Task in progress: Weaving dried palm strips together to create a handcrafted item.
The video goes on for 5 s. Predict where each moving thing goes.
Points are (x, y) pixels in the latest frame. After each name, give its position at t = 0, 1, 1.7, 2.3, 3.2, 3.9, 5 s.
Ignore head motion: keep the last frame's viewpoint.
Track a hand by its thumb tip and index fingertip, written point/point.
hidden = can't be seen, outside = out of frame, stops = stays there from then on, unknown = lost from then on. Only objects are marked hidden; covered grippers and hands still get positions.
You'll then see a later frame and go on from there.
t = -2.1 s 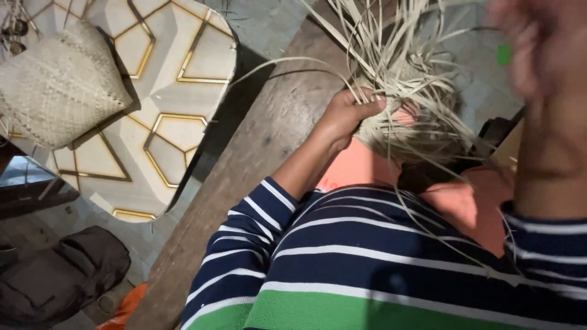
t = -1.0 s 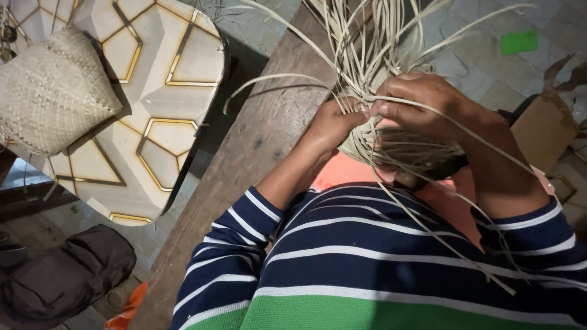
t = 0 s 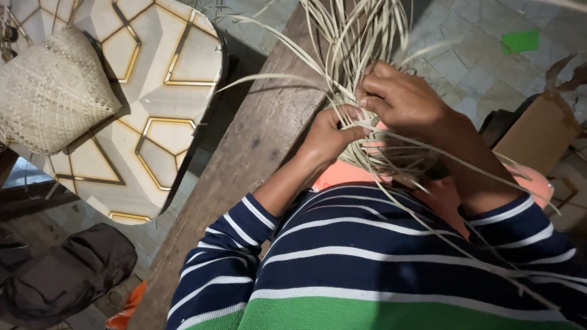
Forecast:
partly woven palm strip piece: (367, 115) (360, 116) (355, 122) (371, 121) (366, 121) stops
left hand: (370, 129)/(364, 122) (357, 119)/(359, 120) (356, 134)/(348, 127) (373, 136)/(364, 125) (363, 125)/(354, 128) (368, 137)/(360, 132) (378, 135)/(362, 132)
right hand: (363, 100)/(364, 100) (354, 119)/(356, 112) (355, 118)/(360, 118) (400, 178)/(387, 142) (376, 141)/(372, 137) (363, 109)/(358, 103) (364, 101)/(361, 100)

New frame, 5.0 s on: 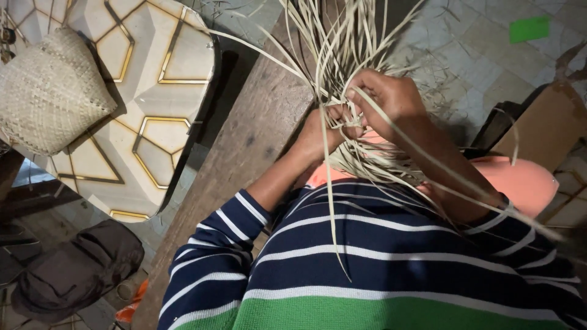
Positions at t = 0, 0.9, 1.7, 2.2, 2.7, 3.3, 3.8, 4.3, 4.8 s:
partly woven palm strip piece: (353, 117) (356, 111) (366, 115) (366, 115) (370, 117) (360, 118) (370, 115) (367, 109) (361, 112)
left hand: (367, 131)/(353, 129) (357, 107)/(348, 113) (369, 113)/(361, 121) (369, 114)/(367, 118) (375, 123)/(363, 132) (288, 18)/(296, 14) (373, 117)/(364, 125) (368, 119)/(342, 139) (358, 128)/(356, 140)
right hand: (353, 98)/(350, 97) (378, 128)/(376, 127) (403, 144)/(390, 136) (380, 159)/(376, 139) (444, 151)/(446, 150) (372, 165)/(399, 182) (371, 168)/(380, 146) (407, 119)/(400, 110) (380, 108)/(379, 96)

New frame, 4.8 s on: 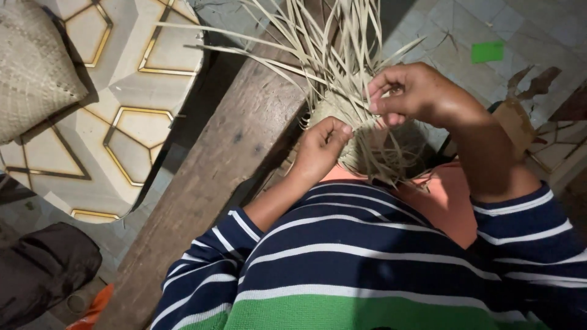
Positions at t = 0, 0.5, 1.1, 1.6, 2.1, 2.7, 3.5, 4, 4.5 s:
left hand: (349, 127)/(347, 139) (351, 132)/(350, 135) (358, 136)/(357, 138) (362, 141)/(365, 136) (361, 142)/(363, 134) (361, 141)/(363, 137) (356, 135)/(358, 135) (368, 143)/(357, 147) (364, 137)/(366, 139)
right hand: (371, 109)/(370, 98) (368, 124)/(363, 112) (371, 122)/(370, 117) (367, 120)/(381, 124) (370, 131)/(370, 125) (359, 125)/(363, 126) (361, 123)/(367, 122) (371, 120)/(373, 126) (372, 121)/(384, 130)

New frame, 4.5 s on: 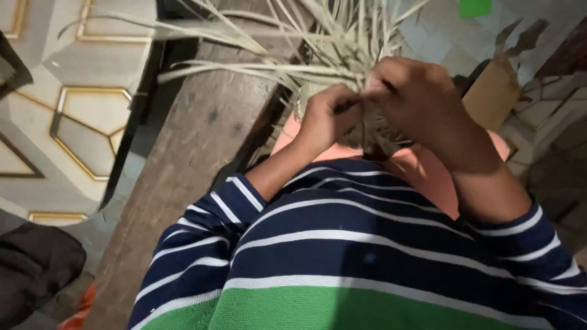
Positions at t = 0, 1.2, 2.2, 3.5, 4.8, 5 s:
partly woven palm strip piece: (353, 81) (349, 86) (352, 88) (348, 85) (343, 77) (340, 77)
left hand: (359, 108)/(361, 110) (329, 100)/(342, 103) (353, 104)/(358, 99) (358, 107)/(361, 109) (349, 97)/(348, 99) (352, 96)/(351, 100)
right hand: (369, 88)/(384, 98) (356, 120)/(378, 126) (440, 92)/(404, 75) (374, 131)/(368, 119) (356, 87)/(359, 85) (357, 78)/(347, 72)

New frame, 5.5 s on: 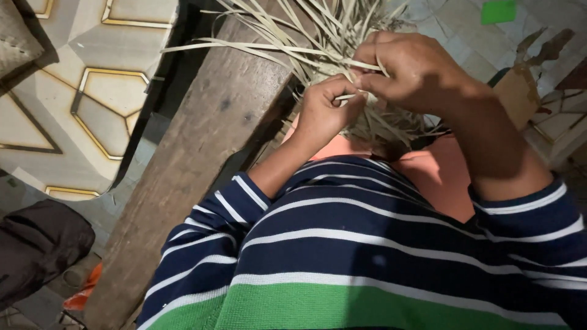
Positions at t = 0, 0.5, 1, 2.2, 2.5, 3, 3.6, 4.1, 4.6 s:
left hand: (363, 95)/(364, 100) (376, 97)/(374, 99) (363, 84)/(363, 87) (364, 92)/(371, 87) (367, 95)/(373, 92) (378, 99)/(385, 90) (371, 93)/(347, 101) (371, 95)/(354, 105) (375, 97)/(363, 99)
right hand: (363, 80)/(365, 75) (371, 70)/(366, 66) (391, 88)/(395, 87) (380, 108)/(391, 117) (372, 82)/(377, 93) (377, 71)/(374, 72) (371, 79)/(377, 64) (364, 74)/(384, 76) (352, 62)/(377, 60)

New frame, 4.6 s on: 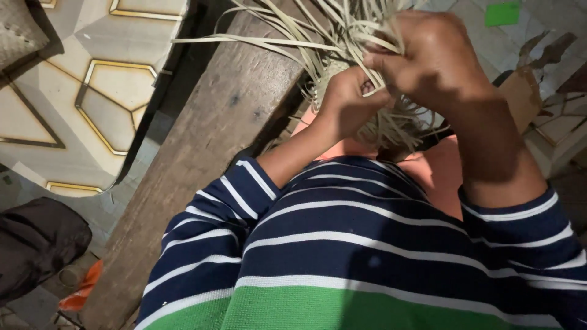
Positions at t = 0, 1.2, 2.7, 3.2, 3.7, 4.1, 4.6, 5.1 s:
partly woven palm strip piece: (358, 69) (360, 46) (365, 65) (360, 78) (360, 70) (354, 86) (349, 84) (355, 94)
left hand: (389, 94)/(376, 96) (385, 72)/(375, 76) unknown
right hand: (369, 57)/(396, 55) (377, 55)/(382, 61) (394, 62)/(401, 56) (392, 65)/(391, 61) (407, 62)/(404, 73) (398, 70)/(393, 81) (394, 88)/(399, 73) (393, 91)/(404, 76)

